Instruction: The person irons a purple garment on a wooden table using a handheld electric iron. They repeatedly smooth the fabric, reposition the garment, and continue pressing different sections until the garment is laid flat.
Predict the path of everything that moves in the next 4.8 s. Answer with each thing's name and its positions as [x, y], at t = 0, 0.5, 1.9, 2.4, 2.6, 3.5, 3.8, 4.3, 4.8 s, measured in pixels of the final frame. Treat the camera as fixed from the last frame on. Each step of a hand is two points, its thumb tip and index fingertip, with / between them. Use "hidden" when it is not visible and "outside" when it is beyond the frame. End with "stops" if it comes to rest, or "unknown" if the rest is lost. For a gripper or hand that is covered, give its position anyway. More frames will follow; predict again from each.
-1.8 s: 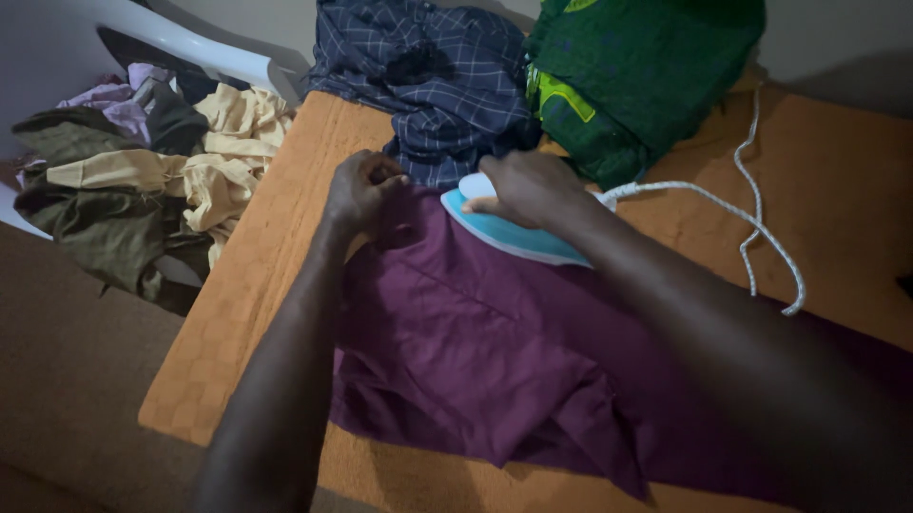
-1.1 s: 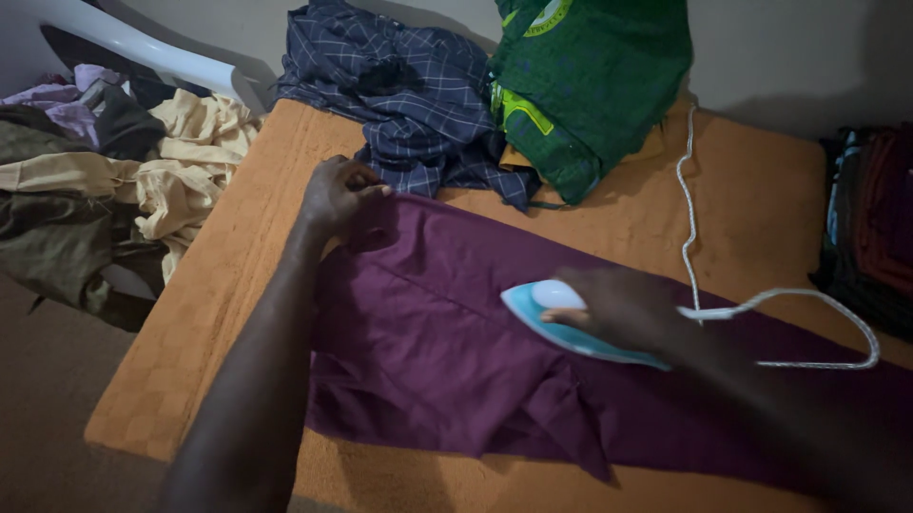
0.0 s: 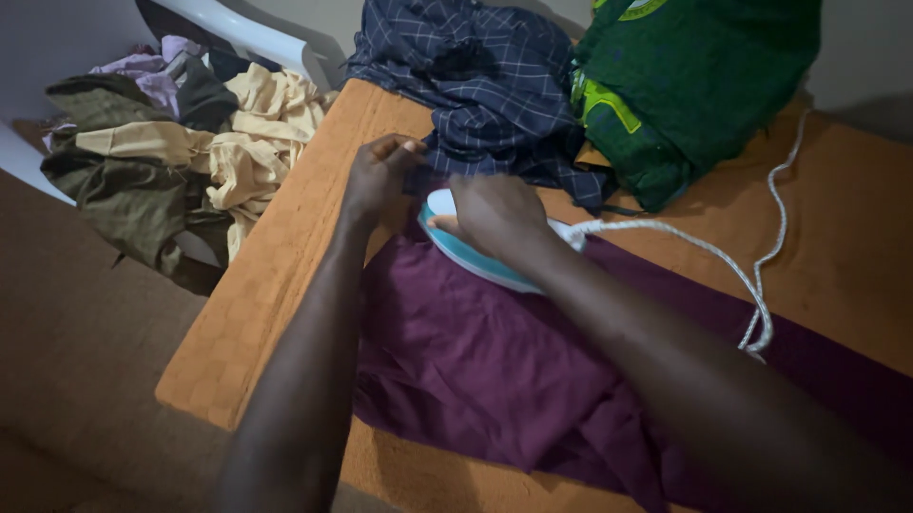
teal and white electric iron: [492, 245] [485, 230] [501, 228] [502, 247] [599, 313] [473, 252] [565, 297] [529, 274] [486, 210]
left hand: [413, 146]/[423, 150] [377, 132]/[394, 147] [312, 120]/[350, 148] [333, 116]/[366, 147] [341, 117]/[369, 146] [344, 118]/[368, 144] stops
right hand: [432, 225]/[464, 198] [428, 210]/[460, 177] [444, 204]/[477, 175] [451, 232]/[480, 199] [553, 301]/[572, 266] [411, 241]/[443, 207] [514, 289]/[540, 259] [472, 266]/[496, 235] [422, 201]/[449, 169]

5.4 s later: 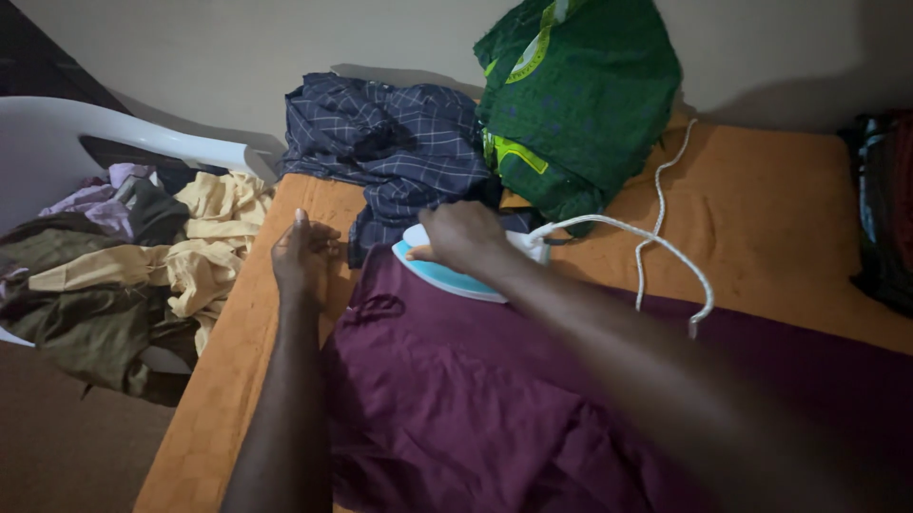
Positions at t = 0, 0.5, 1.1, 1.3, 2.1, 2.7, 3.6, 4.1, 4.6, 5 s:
teal and white electric iron: [465, 262] [537, 233] [870, 191] [845, 200] [826, 204] stops
purple trousers: [599, 402] [599, 402] [599, 402] [599, 402] [599, 402] [640, 391] [632, 391] [629, 385] [630, 392] [635, 384]
left hand: [297, 214]/[321, 231] [294, 215]/[317, 229] [300, 216]/[323, 231] [323, 217]/[342, 229] [381, 452]/[368, 451] outside/[528, 426] [497, 432]/[498, 421] [599, 238]/[586, 233] [394, 320]/[362, 309] [392, 331]/[385, 317]
right hand: [407, 261]/[436, 228] [557, 239]/[526, 194] [869, 206]/[884, 181] [842, 216]/[870, 188] [672, 474]/[681, 440] [648, 438]/[616, 393] [638, 482]/[636, 448] [639, 470]/[643, 439] [522, 393]/[559, 325] [628, 329]/[637, 318]

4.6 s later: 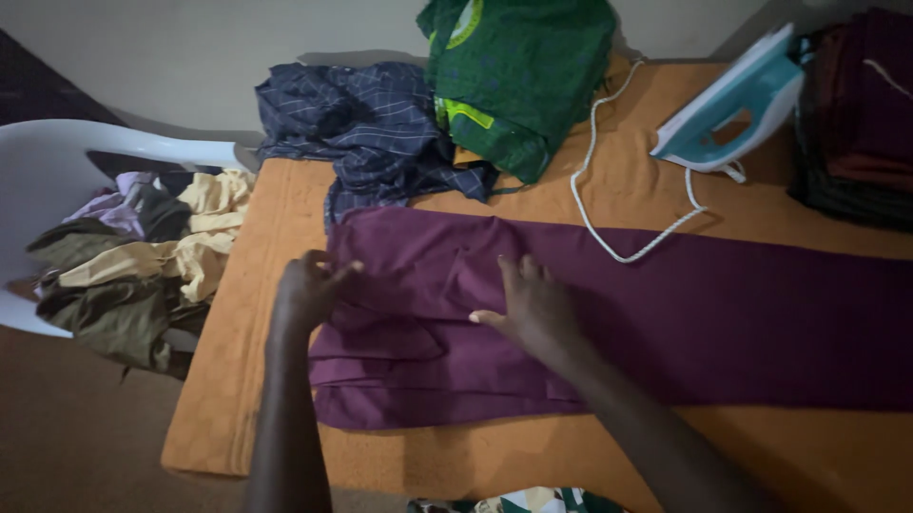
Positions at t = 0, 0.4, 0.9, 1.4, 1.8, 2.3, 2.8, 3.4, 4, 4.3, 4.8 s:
teal and white electric iron: [735, 108] [735, 108] [735, 108] [735, 108] [735, 108] [735, 108] [735, 108] [735, 108] [735, 108] [740, 91] [720, 85]
purple trousers: [592, 316] [597, 310] [605, 317] [602, 328] [600, 321] [603, 322] [601, 327] [598, 329] [614, 320] [614, 320] [609, 311]
left hand: [359, 268]/[332, 265] [355, 275]/[347, 264] [344, 243]/[338, 242] [489, 451]/[479, 386] [390, 349]/[394, 342] [383, 407]/[387, 375] [310, 392]/[289, 409] [319, 415]/[313, 410] [292, 380]/[286, 363] [323, 399]/[309, 384] [311, 393]/[308, 386]
right hand: [476, 316]/[504, 253] [577, 255]/[588, 246] [590, 260]/[606, 257] [604, 379]/[617, 338] [594, 263]/[576, 252] [572, 279]/[572, 245] [665, 355]/[660, 338] [709, 405]/[703, 394] [804, 173]/[860, 142] [747, 112]/[762, 95] [721, 82]/[755, 25]

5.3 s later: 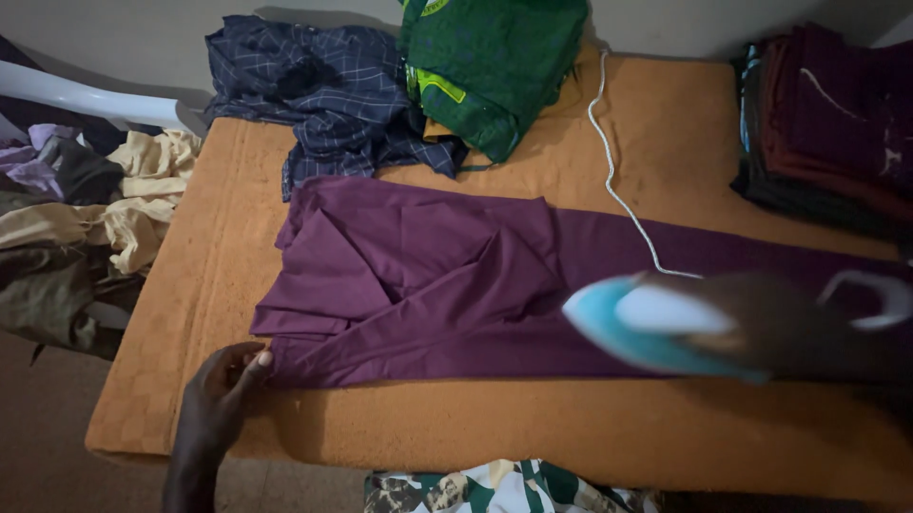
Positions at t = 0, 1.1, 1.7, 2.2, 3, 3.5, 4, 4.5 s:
teal and white electric iron: [662, 328] [491, 366] [383, 380] [460, 369] [530, 354] [436, 366] [391, 379] [499, 362]
left hand: [266, 356]/[263, 354] [283, 362]/[273, 345] [272, 365]/[275, 354] [299, 380]/[274, 354] [288, 376]/[275, 355] [267, 387]/[264, 344] [260, 399]/[267, 354] [263, 393]/[269, 352]
right hand: [664, 326]/[638, 267] [452, 407]/[439, 350] [327, 433]/[326, 388] [418, 412]/[408, 356] [491, 396]/[477, 342] [394, 414]/[385, 366] [332, 422]/[334, 383] [459, 403]/[444, 348]

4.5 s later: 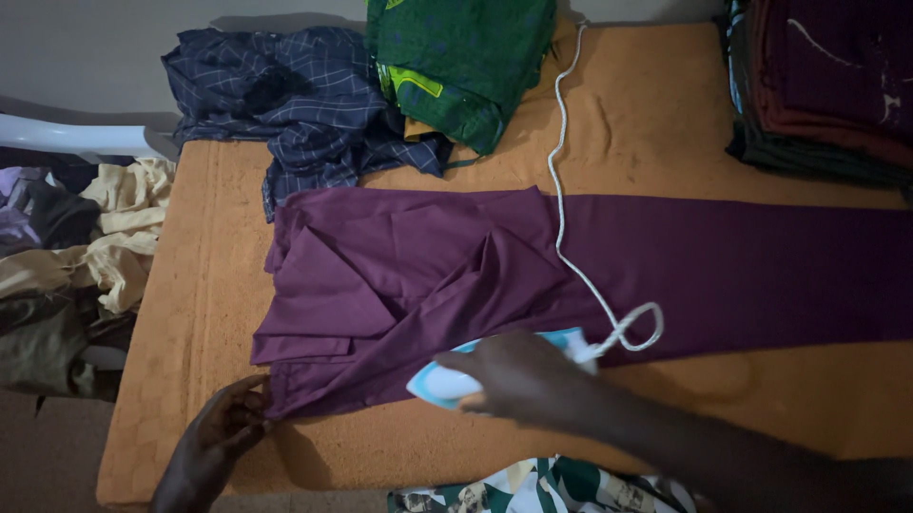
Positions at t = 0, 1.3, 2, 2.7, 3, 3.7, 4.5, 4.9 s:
teal and white electric iron: [499, 370] [405, 395] [396, 408] [638, 334] [755, 102] [673, 75] [645, 68] [645, 68]
left hand: [262, 427]/[262, 383] [253, 431]/[253, 386] [243, 430]/[245, 389] [237, 420]/[236, 390] [237, 424]/[238, 390] [261, 410]/[262, 384] [320, 352]/[310, 337] [333, 357]/[335, 339]
right hand: [464, 417]/[442, 360] [348, 452]/[343, 412] [345, 454]/[339, 422] [621, 347]/[589, 293] [747, 151]/[759, 77] [666, 97]/[698, 63] [596, 164]/[609, 140] [469, 289]/[453, 244]

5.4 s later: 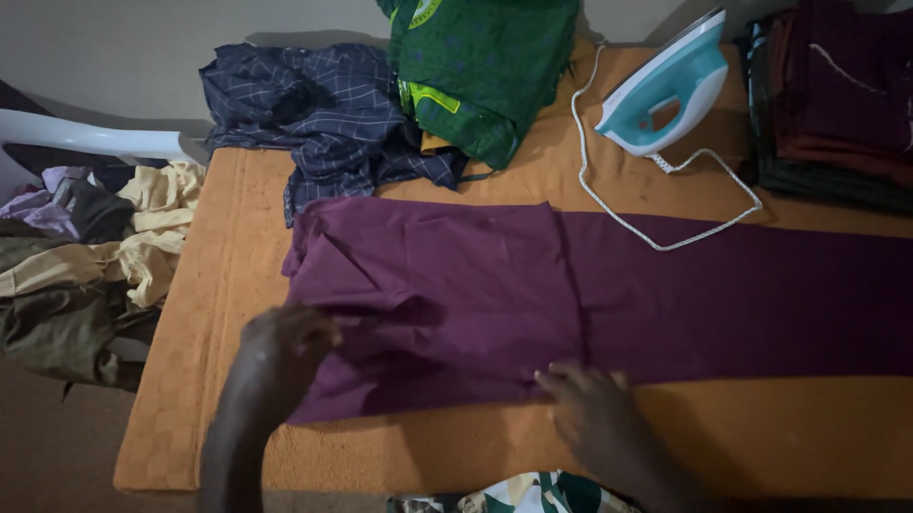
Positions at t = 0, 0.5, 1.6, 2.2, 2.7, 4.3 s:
purple trousers: [578, 299] [574, 297] [557, 309] [520, 318] [516, 323] [584, 331]
left hand: [325, 330]/[331, 329] [368, 350]/[351, 322] [800, 190]/[793, 197] [675, 275]/[666, 280] [424, 303]/[441, 298] [392, 242]/[361, 209]
right hand: [551, 412]/[540, 377] [493, 412]/[493, 382] [753, 297]/[735, 266] outside outside [834, 286]/[867, 272]

